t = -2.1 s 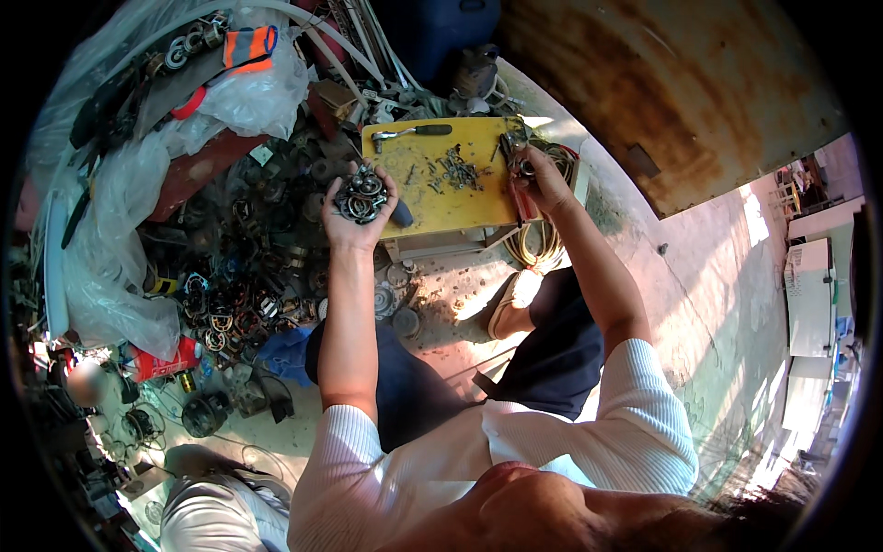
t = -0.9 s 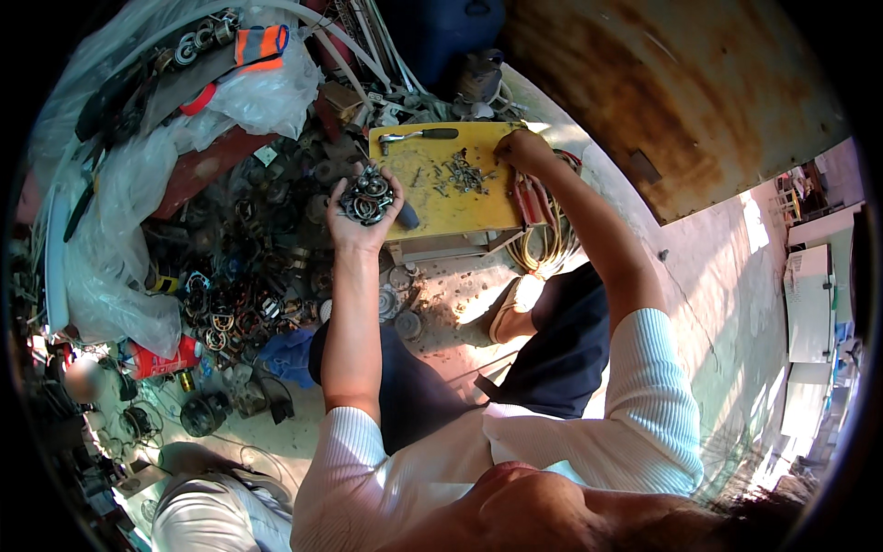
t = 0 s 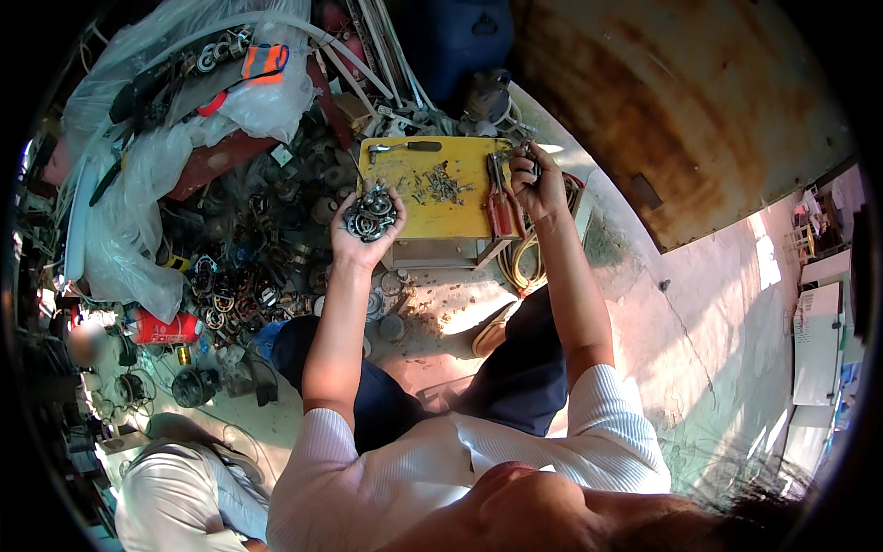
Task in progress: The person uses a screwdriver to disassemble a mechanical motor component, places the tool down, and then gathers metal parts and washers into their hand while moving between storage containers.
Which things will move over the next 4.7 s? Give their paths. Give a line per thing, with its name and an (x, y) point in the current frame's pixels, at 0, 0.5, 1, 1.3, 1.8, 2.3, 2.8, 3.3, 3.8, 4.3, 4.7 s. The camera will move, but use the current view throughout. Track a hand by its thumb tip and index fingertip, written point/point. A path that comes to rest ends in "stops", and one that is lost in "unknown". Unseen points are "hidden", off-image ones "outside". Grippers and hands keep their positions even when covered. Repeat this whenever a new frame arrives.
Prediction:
large handful of metal rings and washers: (370, 214) (425, 157) (458, 98) (584, 33) hidden hidden hidden hidden hidden hidden hidden
small bunch of round metal parts: (527, 164) (562, 183) (569, 269) (623, 308) (782, 423) (769, 507) outside outside hidden hidden hidden
left hand: (355, 194)/(366, 180) (414, 131)/(429, 121) (448, 75)/(469, 74) (570, 18)/(596, 23) unknown
right hand: (532, 143)/(523, 149) (580, 170)/(568, 167) (577, 261)/(568, 256) (639, 289)/(634, 283) (790, 415)/(790, 400) (768, 515)/(779, 504) outside unknown

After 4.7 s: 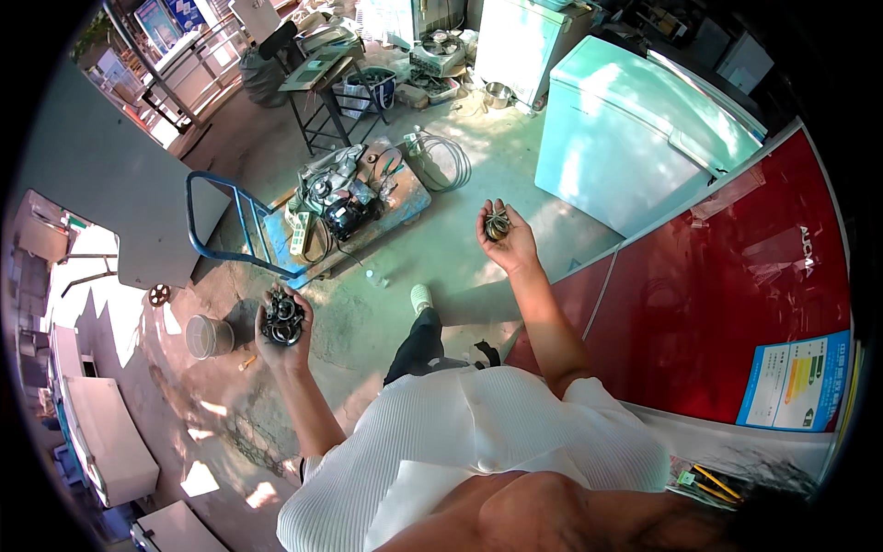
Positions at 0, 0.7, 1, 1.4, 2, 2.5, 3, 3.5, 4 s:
large handful of metal rings and washers: (283, 316) (388, 79) (388, 55) (377, 44) (380, 39) (379, 51) (381, 77) hidden hidden
small bunch of round metal parts: (497, 225) (576, 186) (518, 74) (449, 52) (410, 57) hidden hidden hidden hidden
left hand: (262, 307)/(265, 290) (376, 71)/(382, 63) (375, 50)/(379, 43) (364, 43)/(368, 37) (370, 41)/(374, 36) (371, 54)/(374, 50) (371, 77)/(378, 74) (392, 105)/(397, 107) (427, 139)/(430, 149)
right hand: (509, 209)/(499, 205) (586, 181)/(577, 172) (522, 66)/(515, 65) (449, 46)/(444, 45) (408, 53)/(405, 54) (395, 67)/(395, 74) (449, 76)/(448, 80) (432, 69)/(434, 74) (404, 65)/(407, 65)

